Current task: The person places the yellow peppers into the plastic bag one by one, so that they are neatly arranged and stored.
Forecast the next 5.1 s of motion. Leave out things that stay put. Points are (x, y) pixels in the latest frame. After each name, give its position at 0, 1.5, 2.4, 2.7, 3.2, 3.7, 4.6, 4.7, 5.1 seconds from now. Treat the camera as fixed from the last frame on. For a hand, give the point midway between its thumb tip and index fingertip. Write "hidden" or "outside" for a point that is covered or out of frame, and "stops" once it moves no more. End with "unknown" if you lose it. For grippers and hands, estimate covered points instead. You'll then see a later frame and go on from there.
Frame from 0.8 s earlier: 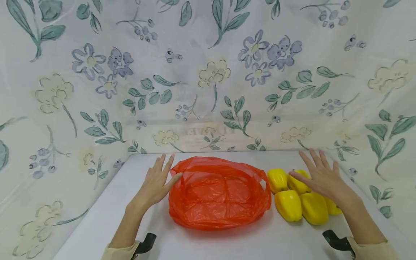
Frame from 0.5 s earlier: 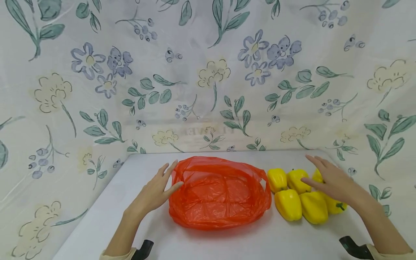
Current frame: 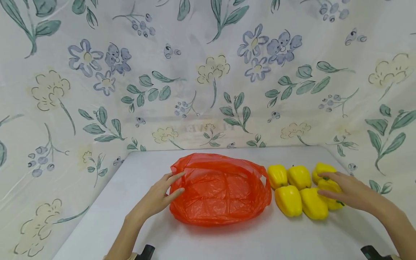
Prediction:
yellow bell pepper: (331, 195) (333, 195) (335, 199) (335, 198) (339, 193) (339, 179) (296, 159) (290, 157) (268, 154)
left hand: (181, 182) (174, 181) stops
right hand: (313, 185) (326, 191) (324, 193) (325, 192) (329, 187) (327, 174) (284, 156) (279, 154) (258, 150)

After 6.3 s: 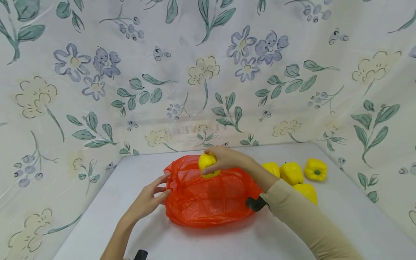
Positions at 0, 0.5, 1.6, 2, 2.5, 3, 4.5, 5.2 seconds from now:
yellow bell pepper: (209, 165) (199, 172) (193, 179) stops
right hand: (198, 164) (190, 171) (182, 176) (183, 178) (184, 177) (200, 166) (282, 185) (291, 196)

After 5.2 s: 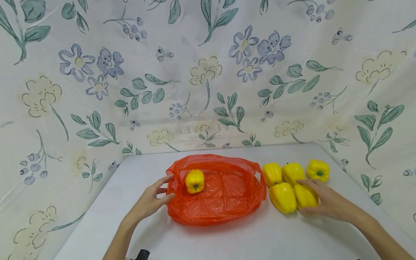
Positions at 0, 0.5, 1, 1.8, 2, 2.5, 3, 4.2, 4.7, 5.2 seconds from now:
yellow bell pepper: (306, 199) (306, 199) (306, 198) (307, 191) (305, 186) (297, 170) (281, 164) (240, 163) (230, 167) (221, 171)
right hand: (293, 197) (294, 197) (294, 197) (296, 191) (295, 184) (286, 171) (271, 164) (229, 164) (220, 168) (212, 171)

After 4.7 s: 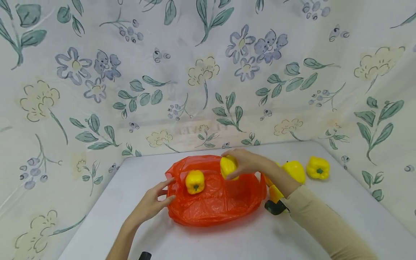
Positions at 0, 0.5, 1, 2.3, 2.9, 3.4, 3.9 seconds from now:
yellow bell pepper: (229, 168) (220, 171) (215, 175) (212, 178) stops
right hand: (219, 168) (211, 172) (205, 175) (202, 177) (210, 172) (224, 172) (252, 177)

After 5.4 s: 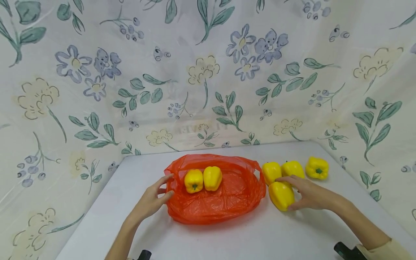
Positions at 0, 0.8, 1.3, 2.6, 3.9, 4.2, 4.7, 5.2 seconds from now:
yellow bell pepper: (281, 196) (282, 195) (285, 183) (247, 161) (230, 173) stops
right hand: (277, 195) (278, 195) (281, 183) (242, 161) (224, 172) stops

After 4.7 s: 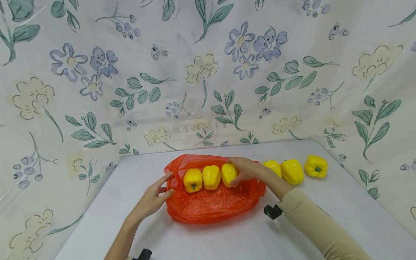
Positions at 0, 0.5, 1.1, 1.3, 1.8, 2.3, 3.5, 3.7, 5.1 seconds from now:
yellow bell pepper: (316, 167) (316, 167) (316, 167) (316, 167) (316, 167) (316, 167) (316, 166) (316, 166) (307, 154)
right hand: (224, 174) (224, 173) (234, 164) (243, 160) (272, 157) (296, 154) (307, 161) (307, 161) (296, 150)

